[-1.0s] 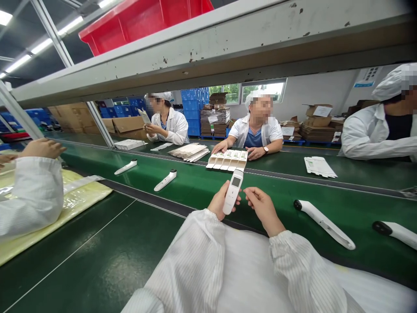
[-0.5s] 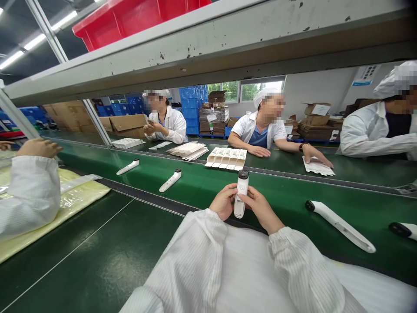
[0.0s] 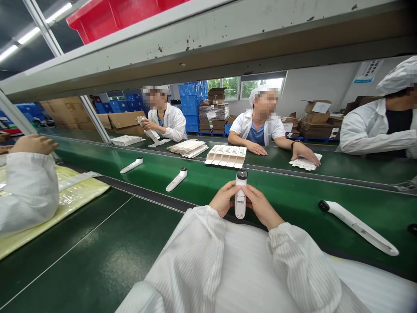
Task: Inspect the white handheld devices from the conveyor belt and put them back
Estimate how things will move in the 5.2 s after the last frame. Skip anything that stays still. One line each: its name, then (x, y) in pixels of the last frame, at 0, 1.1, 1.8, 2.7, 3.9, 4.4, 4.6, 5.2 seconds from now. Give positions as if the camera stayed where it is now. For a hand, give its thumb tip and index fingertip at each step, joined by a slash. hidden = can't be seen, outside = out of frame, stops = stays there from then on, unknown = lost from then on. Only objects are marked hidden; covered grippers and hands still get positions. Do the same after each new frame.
white handheld thermometer: (240, 195) outside stops
white handheld thermometer: (177, 180) (194, 182) (232, 189) (241, 199) (321, 208) stops
left hand: (242, 186)/(242, 186) (197, 186)/(196, 178) (227, 177)/(239, 185) (232, 185)/(235, 184) (281, 208)/(276, 208) unknown
right hand: (242, 186)/(237, 187) (237, 197)/(233, 200) (246, 188)/(243, 191) (243, 189)/(238, 192) unknown

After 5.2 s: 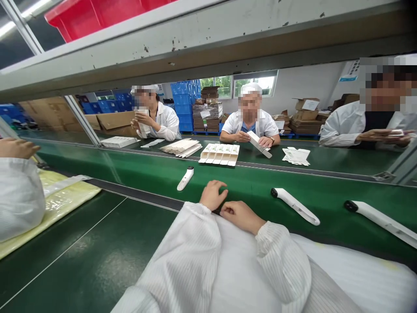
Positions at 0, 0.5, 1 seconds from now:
white handheld thermometer: (186, 178) (196, 183) (213, 186)
left hand: (225, 190)/(225, 187) (201, 187)/(195, 181) (214, 181)/(220, 180)
right hand: (223, 213)/(223, 218) (222, 214)/(222, 219) (233, 192)/(234, 197)

